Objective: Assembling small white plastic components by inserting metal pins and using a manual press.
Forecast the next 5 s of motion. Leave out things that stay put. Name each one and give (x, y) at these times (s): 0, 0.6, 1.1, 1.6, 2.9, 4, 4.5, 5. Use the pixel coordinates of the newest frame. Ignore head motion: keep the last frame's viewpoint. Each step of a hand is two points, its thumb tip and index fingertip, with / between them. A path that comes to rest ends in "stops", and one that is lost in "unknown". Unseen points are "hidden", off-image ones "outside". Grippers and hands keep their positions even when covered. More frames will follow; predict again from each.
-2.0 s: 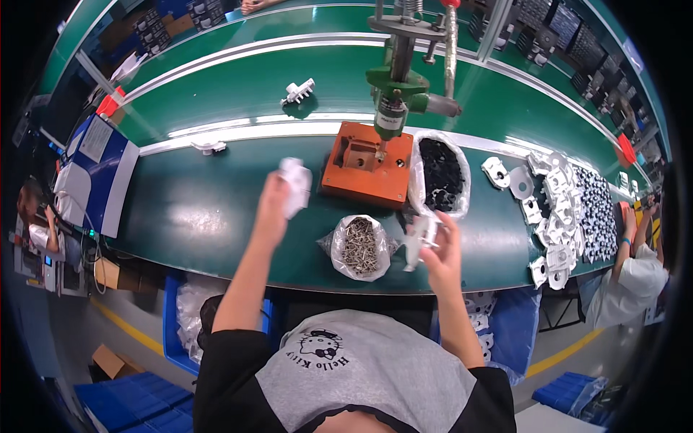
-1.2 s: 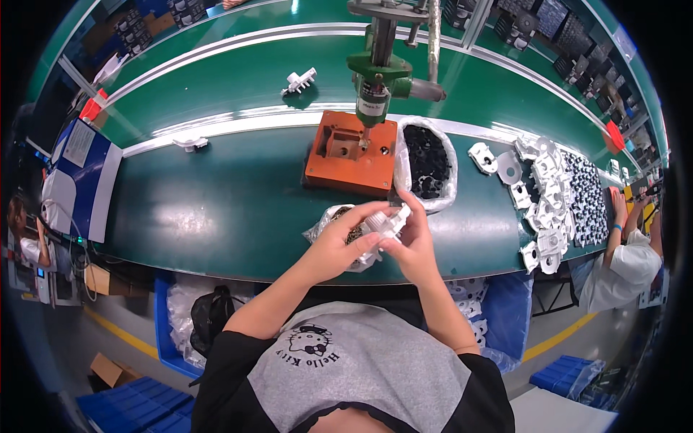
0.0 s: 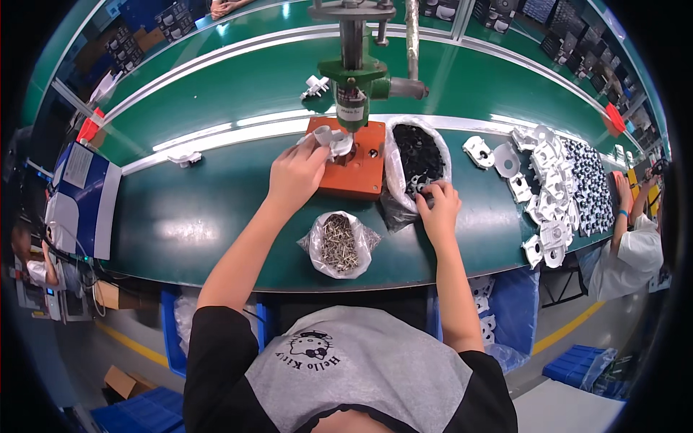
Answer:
white plastic housing with tube: (330, 140) (343, 147) stops
white plastic plate with prongs: (339, 146) (352, 158) stops
left hand: (319, 162)/(324, 149) (336, 164)/(337, 157) stops
right hand: (418, 197)/(425, 191) (421, 198)/(428, 197) (407, 179)/(411, 176) (365, 147)/(367, 144) (356, 229)/(353, 222) (359, 231)/(359, 224) stops

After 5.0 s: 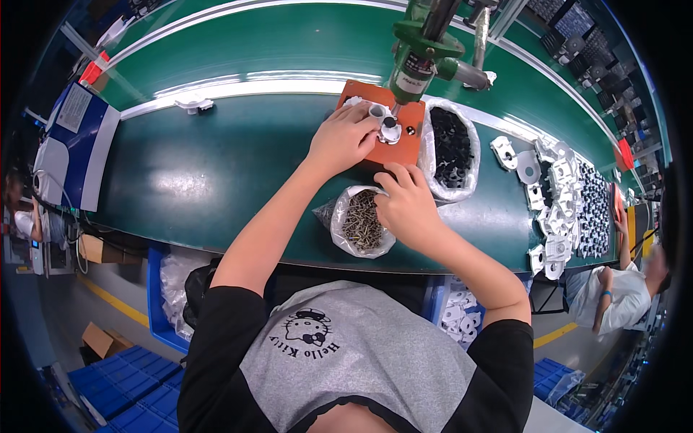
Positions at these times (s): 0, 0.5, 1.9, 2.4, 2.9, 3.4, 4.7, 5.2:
metal pin: hidden hidden hidden (391, 168) (399, 119) (395, 119) hidden hidden
metal press lever with red grip: (481, 32) (481, 32) (481, 32) (481, 32) (481, 32) (481, 32) (503, 24) (473, 145)
right hand: (381, 207)/(383, 200) (379, 204)/(379, 198) (379, 202)/(380, 198) (395, 173)/(399, 167) (405, 117)/(406, 113) (396, 119)/(403, 115) outside (424, 286)/(449, 268)

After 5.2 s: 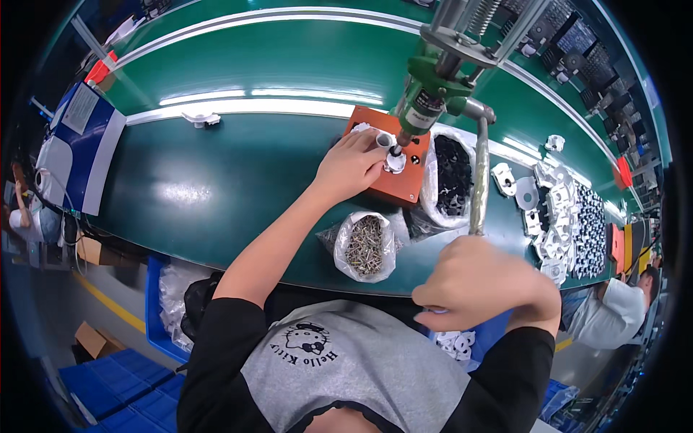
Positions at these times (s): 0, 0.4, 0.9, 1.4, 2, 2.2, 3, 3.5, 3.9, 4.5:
white plastic housing with tube: (387, 147) (390, 148) (387, 146) (389, 132) (320, 33) stops
white plastic plate with prongs: (395, 162) (400, 163) (396, 160) (397, 139) (321, 37) stops
metal press lever with red grip: (480, 184) (517, 72) (497, 69) stops
white plastic housing with tube: (201, 119) (201, 119) (201, 119) (201, 119) (201, 119) (215, 113) (392, 228) (400, 228) (399, 234) (422, 173)
white plastic plate with prongs: (504, 179) (504, 179) (513, 192) (482, 242) (484, 247) (481, 246) (410, 239) (414, 234) (392, 242) (400, 178)
left hand: (379, 165)/(380, 158) (381, 163)/(382, 156) (384, 158)/(377, 130) (384, 143)/(375, 118) (245, 96)/(232, 80) (205, 123)/(201, 113) (404, 220)/(406, 197) (386, 203)/(392, 180) (384, 196)/(383, 181) (378, 193)/(378, 178)
right hand: (424, 315)/(448, 299) (565, 55)/(535, 20) (485, 189)/(495, 173) (479, 253)/(478, 248) (489, 249)/(500, 235) (472, 246)/(488, 233) (387, 269)/(425, 209) (402, 260)/(433, 199) (369, 264)/(405, 201) (447, 201)/(450, 202)

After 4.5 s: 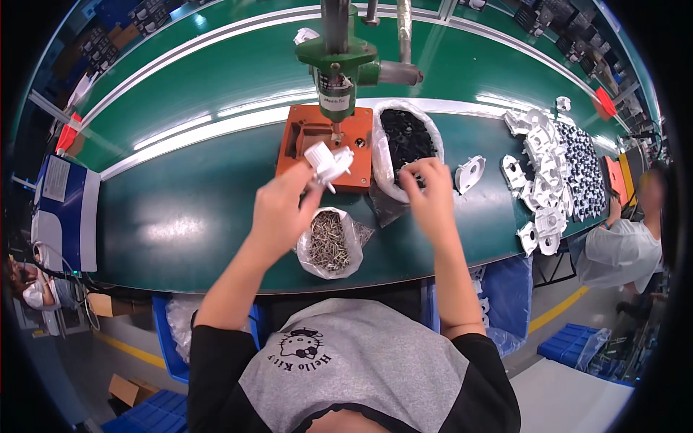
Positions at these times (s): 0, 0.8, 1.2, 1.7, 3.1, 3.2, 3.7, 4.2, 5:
white plastic housing with tube: (324, 161) (320, 139) (315, 142) (307, 145) (308, 150) (307, 150) (305, 150) stops
white plastic plate with prongs: (337, 168) (339, 147) stops
metal pin: hidden hidden hidden hidden hidden hidden hidden (365, 147) (348, 133)
left hand: (319, 188)/(312, 174) (316, 155)/(319, 147) stops
right hand: (402, 175)/(405, 175) (406, 160)/(409, 158) (352, 137)/(354, 134) (344, 135)/(352, 125) (350, 243)/(349, 235) (350, 241)/(351, 234) (353, 234)/(353, 231) (374, 143)/(374, 139) (349, 131)/(349, 120)

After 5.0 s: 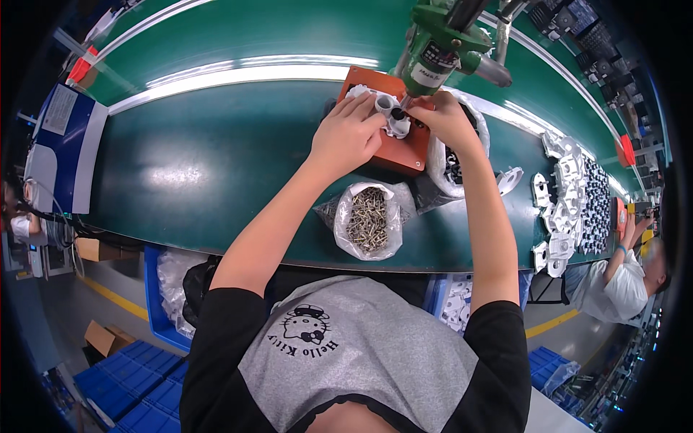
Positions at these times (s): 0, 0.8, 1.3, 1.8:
metal press lever with red grip: (504, 30) (499, 28) (571, 106) (590, 81)
white plastic housing with tube: (386, 110) (381, 112) (390, 110) (401, 110)
left hand: (374, 129)/(379, 118) (373, 131)/(376, 120) (393, 131)/(398, 124) (379, 128)/(386, 104)
right hand: (408, 108)/(408, 97) (474, 22)/(465, 16) (639, 134)/(631, 116) (626, 84)/(619, 68)

